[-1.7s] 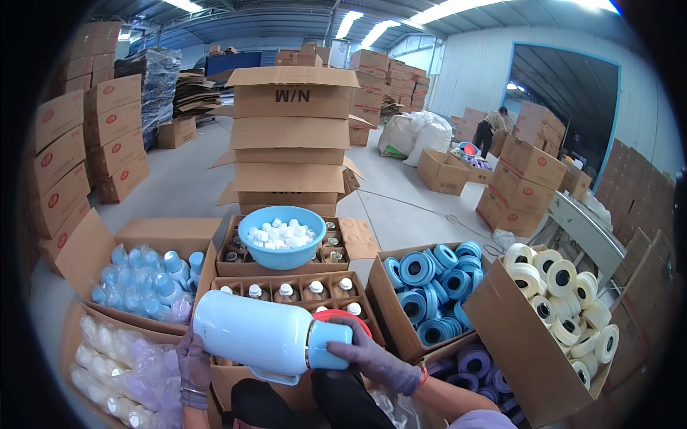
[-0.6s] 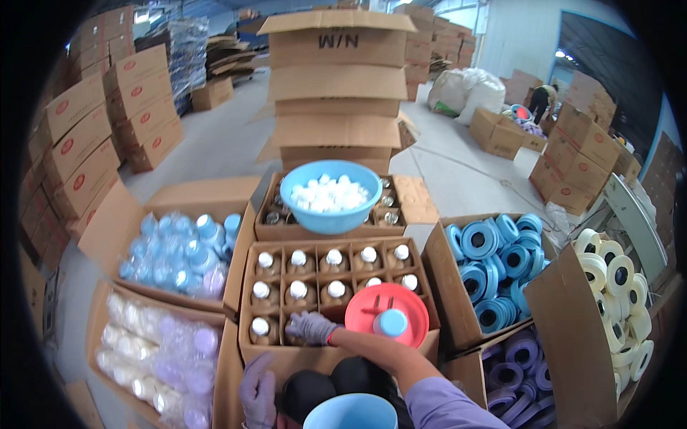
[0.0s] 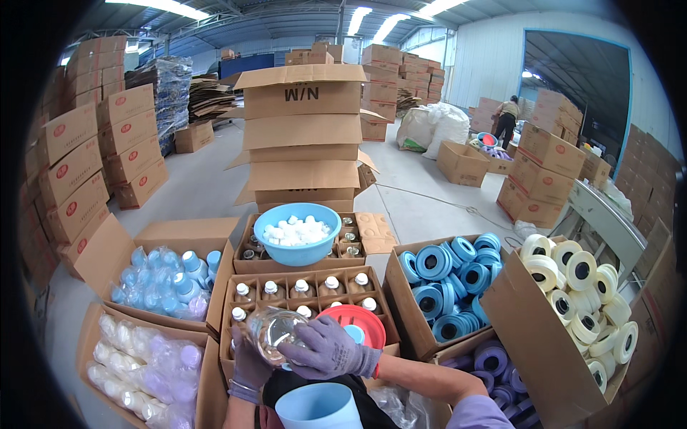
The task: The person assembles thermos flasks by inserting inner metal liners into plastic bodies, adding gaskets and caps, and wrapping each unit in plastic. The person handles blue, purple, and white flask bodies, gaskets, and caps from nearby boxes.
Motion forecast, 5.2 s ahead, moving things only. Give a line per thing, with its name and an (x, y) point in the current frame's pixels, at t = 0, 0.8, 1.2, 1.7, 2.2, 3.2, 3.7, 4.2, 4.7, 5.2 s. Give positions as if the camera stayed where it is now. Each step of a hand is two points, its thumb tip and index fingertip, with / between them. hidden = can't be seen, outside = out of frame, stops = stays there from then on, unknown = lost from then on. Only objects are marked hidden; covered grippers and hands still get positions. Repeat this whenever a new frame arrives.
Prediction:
light blue flask body: (320, 409) outside outside outside (313, 423) outside stops
silver flask liner with white stopper: (277, 335) outside outside (300, 418) (312, 418) (334, 416) (330, 424) stops
blue flask base ring: hidden hidden hidden hidden hidden (450, 327) (444, 308) (310, 337) (298, 339) (284, 344)
left hand: (236, 327)/(267, 317) outside/(230, 417) outside/(252, 428) outside/(256, 425) (290, 402)/(281, 383) (344, 416)/(320, 411) (344, 400)/(325, 388) (326, 371)/(311, 347) (326, 381)/(294, 334) (260, 353)/(275, 336)
right hand: (295, 365)/(281, 343) outside outside/(272, 426) outside/(275, 402) outside (448, 321)/(454, 313) (461, 306)/(466, 304) (330, 357)/(323, 324) (306, 351)/(296, 325) (304, 360)/(290, 326)

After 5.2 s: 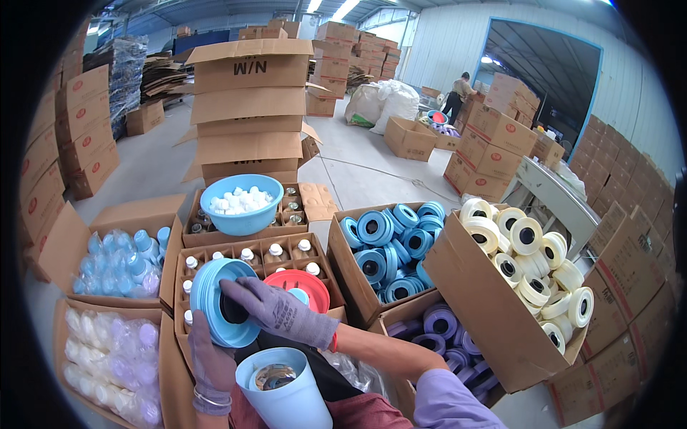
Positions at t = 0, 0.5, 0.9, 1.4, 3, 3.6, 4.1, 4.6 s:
light blue flask body: (283, 393) (283, 393) (285, 417) (278, 414) (312, 389) (305, 372) (305, 398) (315, 408)
blue flask base ring: (224, 302) (254, 359) (271, 375) (259, 367) (361, 356) (363, 348) (341, 350) (321, 364)
left hand: (202, 312)/(216, 297) (247, 386)/(244, 344) (274, 417)/(270, 375) (231, 368)/(242, 361) (269, 372)/(277, 369) (282, 375)/(282, 363) (268, 396)/(269, 381) (280, 422)/(248, 389)
right hand: (244, 319)/(227, 282) (296, 308)/(287, 322) (285, 359)/(271, 353) (268, 343)/(255, 345) (355, 338)/(336, 312) (339, 313)/(320, 326) (335, 347)/(316, 314) (303, 368)/(277, 348)

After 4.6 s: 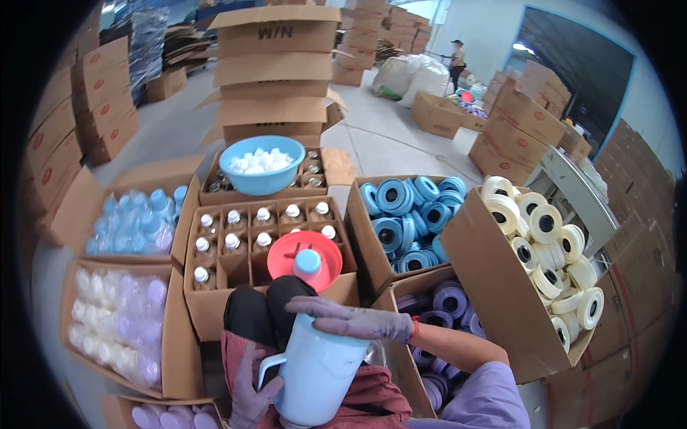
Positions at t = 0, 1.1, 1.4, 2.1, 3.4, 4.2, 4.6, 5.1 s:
light blue flask body: (320, 370) (220, 285) (205, 372) (182, 308) (310, 402) (297, 376) (295, 410) (300, 413)
blue cup cap: (308, 263) (310, 307) (314, 399) (272, 324) hidden outside (270, 393) (255, 338)
blue flask base ring: (333, 326) (146, 251) (117, 332) (109, 271) (348, 368) (299, 326) (292, 365) (313, 364)
red-handled pronged wrench: (295, 252) (295, 252) (295, 252) (295, 252) (371, 353) (295, 290) (318, 348) (310, 351)
left hand: (282, 382)/(256, 345) (182, 320)/(197, 330) (175, 338)/(181, 338) (214, 340)/(173, 328) (300, 345)/(296, 362) (273, 396)/(259, 369) (241, 378)/(255, 374) (248, 375)/(263, 370)
right hand: (314, 326)/(291, 305) (315, 291)/(292, 296) (291, 361)/(274, 405) (281, 338)/(274, 318) (375, 360)/(360, 358) (297, 298)/(313, 305) (325, 358)/(300, 346) (308, 367)/(304, 346)

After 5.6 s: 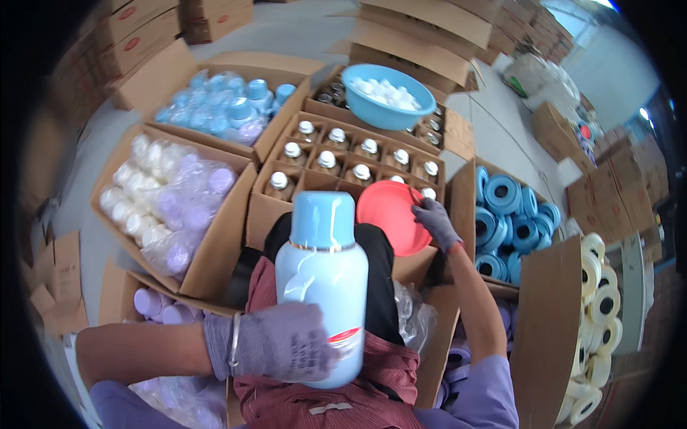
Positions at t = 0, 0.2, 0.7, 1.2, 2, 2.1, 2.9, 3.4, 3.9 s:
light blue flask body: (321, 309) (321, 332) (332, 318) (332, 318) (332, 318) (332, 318) (359, 319) (190, 383) (225, 373)
blue cup cap: (323, 220) (320, 270) (343, 262) (343, 262) (343, 262) (343, 262) (366, 248) (149, 395) (236, 371)
blue flask base ring: hidden hidden hidden hidden hidden hidden (336, 386) (224, 374) hidden
red-handled pronged wrench: (416, 199) (402, 211) (413, 214) stops
clear plastic bag: hidden hidden (405, 284) (436, 208) (331, 190) (329, 202) (367, 291) (187, 383) (229, 372)
left hand: (318, 360)/(325, 352) (297, 358)/(312, 355) (203, 191)/(197, 169) (269, 69)/(263, 54) (294, 173)/(310, 170) (291, 190)/(305, 185) (305, 331)/(295, 299) (202, 412)/(189, 397) (214, 401)/(212, 402)
right hand: (410, 206)/(412, 206) (411, 225)/(414, 221) (411, 263)/(411, 267) (464, 164)/(460, 163) (385, 186)/(389, 170) (386, 194)/(386, 182) (375, 386)/(373, 382) (238, 382)/(223, 380) (200, 150)/(197, 134)

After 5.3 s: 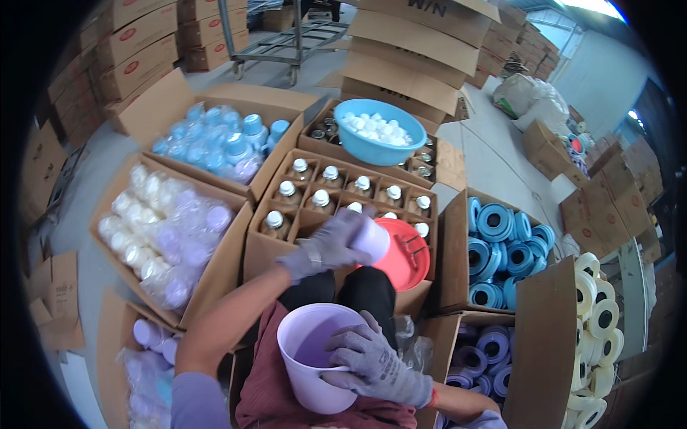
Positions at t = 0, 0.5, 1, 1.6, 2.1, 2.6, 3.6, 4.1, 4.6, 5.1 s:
purple flask body: (321, 359) (333, 331) (333, 331) (333, 331) (269, 336) (271, 319) (339, 354) (338, 361) (338, 361) (330, 365)
silver flask liner with white stopper: (275, 222) (275, 222) (266, 200) (313, 283) (328, 320) (326, 289) (321, 313) (342, 325) (342, 325) hidden
purple flask base ring: hidden hidden hidden hidden hidden hidden (462, 363) (440, 273) (376, 260) (329, 311)
left hand: (362, 261)/(365, 209) (284, 233)/(285, 230) (236, 228)/(256, 229) (301, 291)/(302, 234) (253, 310)/(241, 288) (265, 314)/(251, 293) (314, 318)/(335, 305) (402, 279)/(409, 255) (358, 314)/(367, 249) (316, 348)/(329, 306)
right hand: (336, 379)/(335, 363) (290, 228)/(284, 211) (280, 207)/(278, 185) (384, 357)/(387, 330) (327, 367)/(324, 299) (303, 339)/(313, 267) (455, 362)/(475, 355) (458, 301)/(481, 265) (380, 262)/(358, 260) (348, 293)/(334, 287)

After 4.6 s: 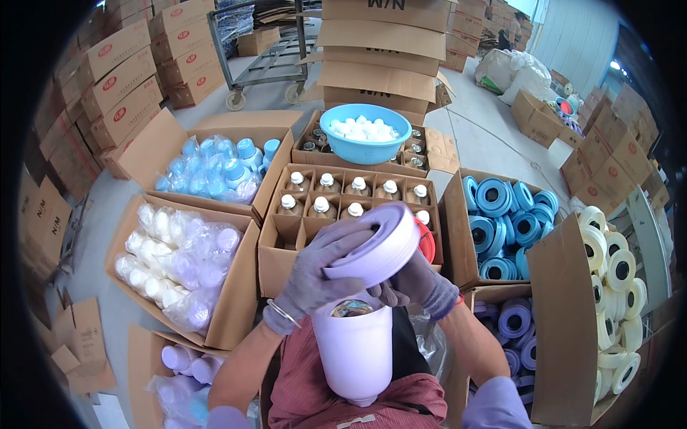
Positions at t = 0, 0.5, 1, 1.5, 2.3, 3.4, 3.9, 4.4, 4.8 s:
purple flask body: (354, 349) (348, 352) (362, 389) (389, 368) (387, 329) (386, 354) (394, 336) (340, 399) (337, 381)
purple flask base ring: (375, 245) (341, 302) (388, 348) (437, 327) (451, 296) (445, 313) (443, 302) (361, 371) (347, 332)
left hand: (365, 296)/(364, 235) (333, 337)/(340, 297) (366, 316)/(377, 298) (357, 360)/(363, 344) (341, 301)/(357, 298) (344, 335)/(349, 320) (354, 348)/(352, 330) (309, 359)/(323, 353) (291, 367)/(299, 354)
right hand: (379, 246)/(360, 249) (357, 283)/(343, 279) (412, 392)/(395, 365) (435, 330)/(416, 308) (452, 280)/(443, 251) (443, 293)/(419, 266) (430, 275)/(411, 270) (373, 411)/(336, 370) (351, 301)/(338, 281)

